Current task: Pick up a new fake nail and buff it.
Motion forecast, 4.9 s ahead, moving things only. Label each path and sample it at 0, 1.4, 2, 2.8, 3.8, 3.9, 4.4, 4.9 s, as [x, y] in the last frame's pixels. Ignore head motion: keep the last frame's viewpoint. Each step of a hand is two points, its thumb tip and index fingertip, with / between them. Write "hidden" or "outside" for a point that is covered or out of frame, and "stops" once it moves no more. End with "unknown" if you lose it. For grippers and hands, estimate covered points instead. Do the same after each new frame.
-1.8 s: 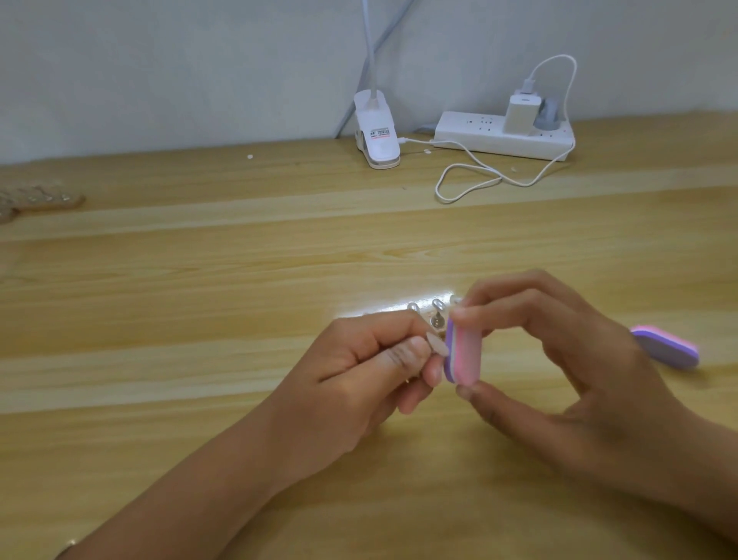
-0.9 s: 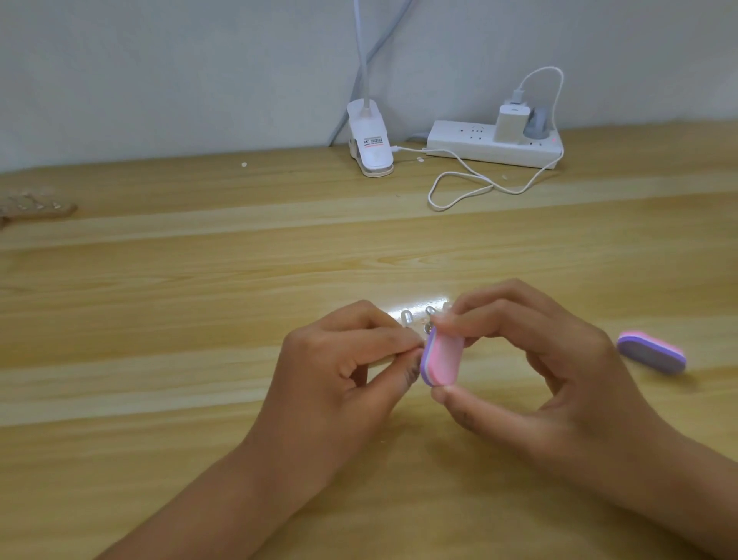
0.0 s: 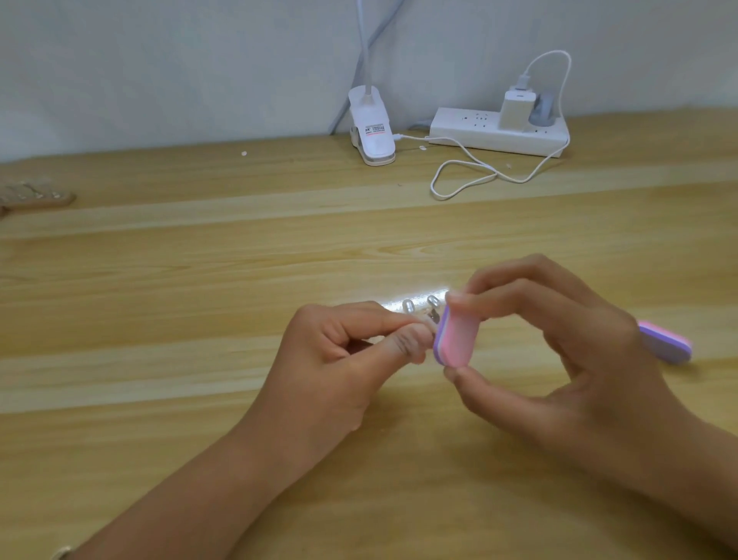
pink and purple nail buffer block: [455, 336] [451, 334] [464, 319] [462, 335] [445, 357] [463, 324] [467, 327] [464, 337]
fake nail on small metal stand: [430, 327] [426, 344] [434, 342] [434, 333] stops
left hand: [425, 334]/[434, 344] [446, 362]/[456, 336] [447, 365]/[448, 339] [456, 359]/[444, 329] [430, 349]/[445, 343] [429, 344]/[445, 341] [433, 343]/[442, 354] [438, 344]/[446, 349]
right hand: [454, 367]/[452, 322] [453, 363]/[439, 313] [461, 352]/[448, 301] [461, 360]/[453, 309] [447, 380]/[443, 333] [457, 363]/[453, 317] [461, 366]/[455, 316] [458, 374]/[463, 318]

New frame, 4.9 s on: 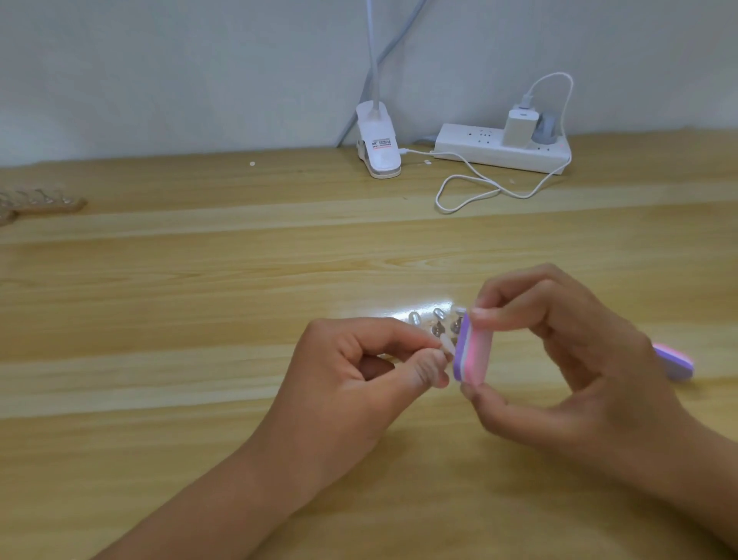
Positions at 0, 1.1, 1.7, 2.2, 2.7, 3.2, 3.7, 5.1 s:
pink and purple nail buffer block: [472, 351] [461, 376] [477, 349] [469, 375] [475, 358] [472, 371] [471, 371] [477, 333]
fake nail on small metal stand: [446, 344] [444, 354] [449, 351] [446, 355] [446, 352] [449, 353] [450, 354] [394, 328]
left hand: [446, 357]/[454, 362] [437, 356]/[459, 368] [438, 355]/[461, 368] [439, 352]/[461, 393] [433, 350]/[450, 394] [437, 353]/[451, 399] [440, 357]/[452, 393] [408, 332]/[409, 335]
right hand: [466, 387]/[471, 332] [465, 388]/[466, 344] [475, 377]/[478, 334] [468, 400]/[472, 350] [468, 391]/[470, 343] [466, 402]/[472, 348] [466, 392]/[470, 344] [477, 361]/[479, 319]

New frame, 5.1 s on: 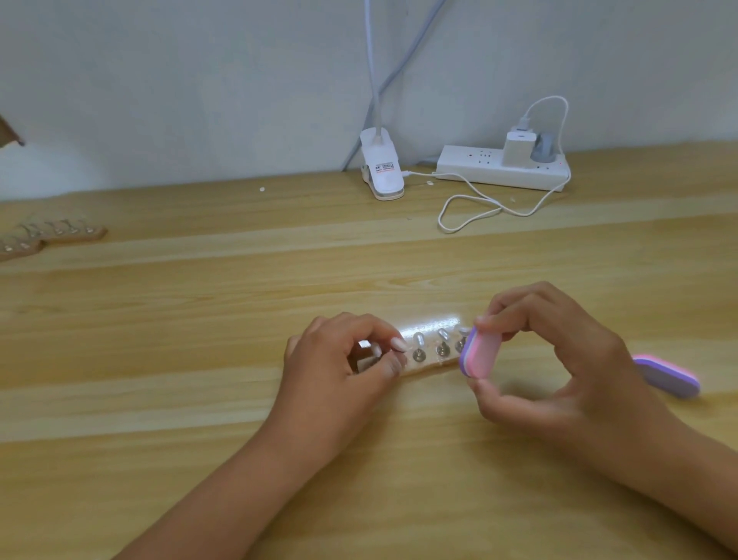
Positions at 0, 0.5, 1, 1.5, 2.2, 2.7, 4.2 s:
pink and purple nail buffer block: [480, 352] [469, 355] [470, 351] [494, 334] [445, 402] [454, 389] [543, 363]
fake nail on small metal stand: [398, 349] [390, 351] [385, 369] stops
fake nail on small metal stand: [420, 345] [420, 345] [419, 349] [421, 354] hidden hidden [457, 388]
left hand: [412, 353]/[413, 355] [404, 369]/[408, 354] [434, 360]/[439, 357] [437, 367]/[444, 362] [439, 379]/[466, 379] [443, 377]/[462, 377] [459, 382]/[466, 373]
right hand: [481, 380]/[481, 339] [469, 381]/[464, 342] [473, 378]/[465, 333] [484, 360]/[492, 318] [449, 412]/[448, 388] [459, 405]/[455, 377] [463, 406]/[462, 385]

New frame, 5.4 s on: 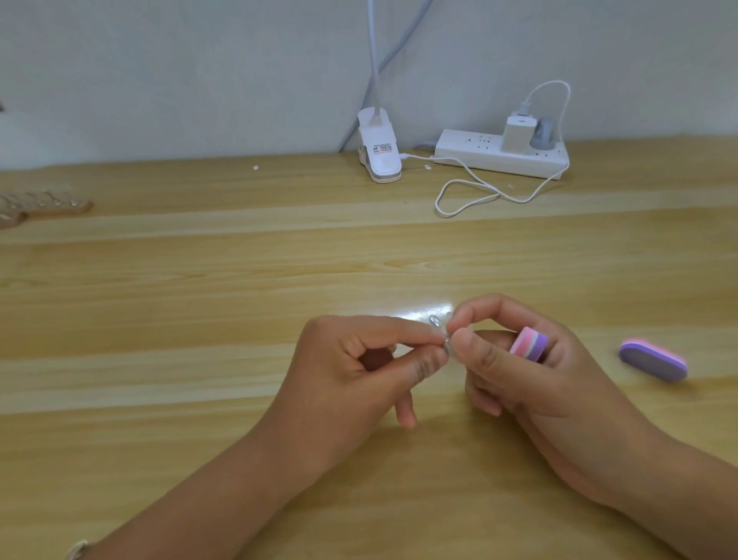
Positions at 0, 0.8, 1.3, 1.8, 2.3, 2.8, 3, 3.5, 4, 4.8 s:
pink and purple nail buffer block: [528, 346] [541, 387] [523, 412] [525, 327] [457, 343] [452, 353] [445, 367] [444, 366] [444, 367] [438, 372]
right hand: [457, 339]/[455, 338] [467, 347]/[453, 339] [459, 349]/[456, 357] [531, 326]/[484, 319] [468, 360]/[450, 315] [461, 372]/[448, 327] [458, 382]/[445, 341] [455, 378]/[446, 349] [453, 384]/[448, 357] [448, 382]/[440, 358]

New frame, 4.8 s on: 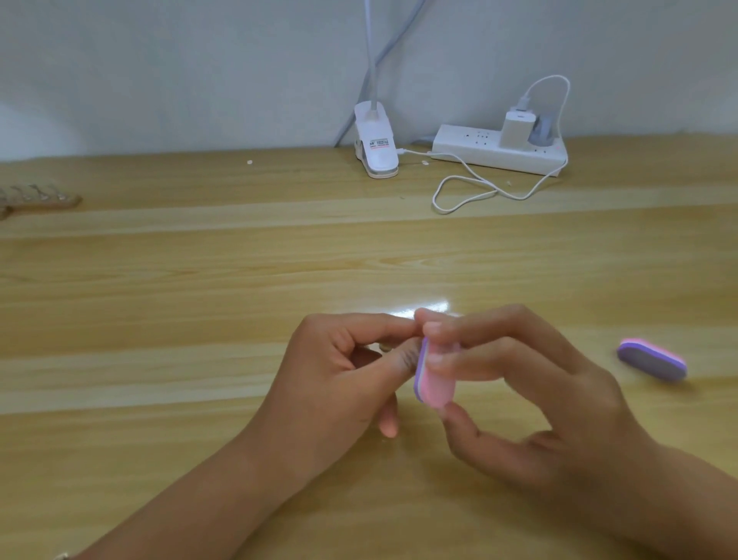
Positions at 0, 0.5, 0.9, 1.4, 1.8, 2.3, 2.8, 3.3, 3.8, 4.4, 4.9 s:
pink and purple nail buffer block: [436, 373] [449, 349] [452, 339] [474, 319] [454, 339] [444, 356] [489, 298] [455, 342] [448, 352] [455, 335] [453, 345]
left hand: [435, 340]/[453, 338] [434, 341]/[448, 343] [431, 337]/[444, 341] [434, 346]/[438, 350] [436, 356]/[449, 351] [430, 346]/[448, 347] [423, 337]/[438, 347] [429, 343]/[446, 349] [432, 342]/[448, 354] [431, 344]/[449, 363] [423, 343]/[433, 380]
right hand: [446, 383]/[437, 359] [456, 366]/[451, 340] [458, 365]/[453, 335] [472, 336]/[465, 294] [459, 353]/[451, 325] [453, 367]/[444, 345] [490, 303]/[492, 281] [468, 346]/[452, 323] [459, 349]/[446, 338] [465, 342]/[455, 333] [463, 348]/[450, 339]

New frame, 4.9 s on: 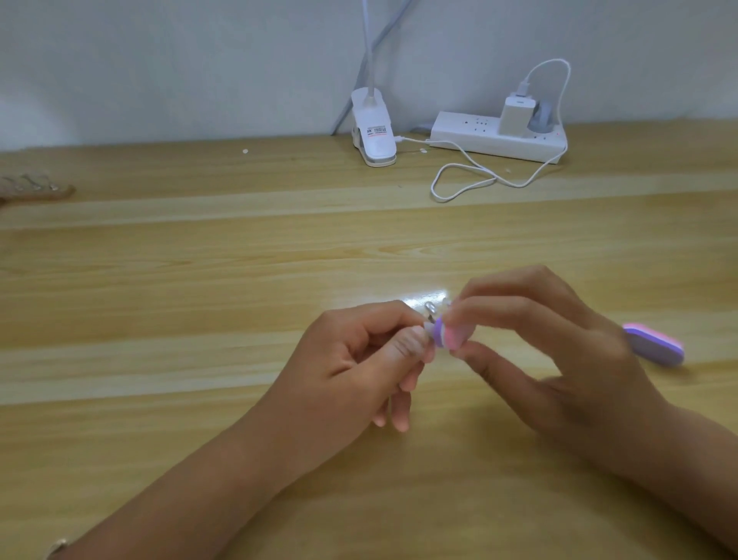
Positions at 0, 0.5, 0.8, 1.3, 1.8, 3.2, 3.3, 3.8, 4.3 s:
pink and purple nail buffer block: [452, 331] [454, 328] [445, 340] [444, 330] [446, 329] [447, 344] [452, 328] [446, 339] [436, 353]
left hand: [421, 329]/[431, 366] [425, 334]/[426, 376] [431, 331]/[427, 372] [432, 326]/[444, 349] [436, 330]/[441, 357] [432, 348]/[436, 332] [431, 348]/[434, 334] [442, 354]/[443, 341] [435, 346]/[439, 334]
right hand: [462, 335]/[449, 326] [465, 332]/[445, 312] [459, 340]/[439, 319] [460, 332]/[444, 317] [459, 329]/[446, 317] [467, 338]/[442, 320] [470, 329]/[446, 313] [466, 333]/[441, 324] [455, 337]/[433, 329]

